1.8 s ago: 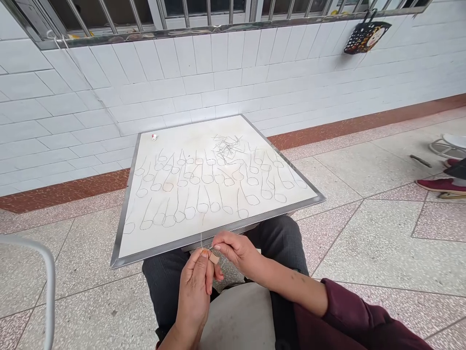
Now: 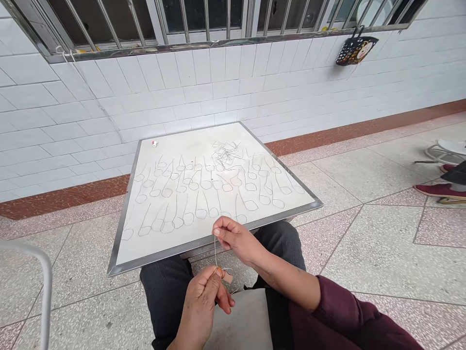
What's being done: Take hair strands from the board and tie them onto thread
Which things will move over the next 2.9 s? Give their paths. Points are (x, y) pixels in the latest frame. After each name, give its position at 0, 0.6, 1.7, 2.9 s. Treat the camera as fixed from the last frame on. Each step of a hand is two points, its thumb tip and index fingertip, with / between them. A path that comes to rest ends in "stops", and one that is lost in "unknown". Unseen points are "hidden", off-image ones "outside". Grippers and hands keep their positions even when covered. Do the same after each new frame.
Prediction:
small tan block: (228, 278) (206, 257) (205, 258) hidden
thin thread with hair loop: (216, 255) (191, 254) (190, 254) (215, 204)
left hand: (221, 268)/(229, 286) (199, 257)/(203, 265) (197, 259)/(202, 273) (216, 265)/(215, 274)
right hand: (214, 225)/(218, 230) (212, 250)/(211, 254) (212, 259)/(209, 255) (218, 209)/(215, 209)

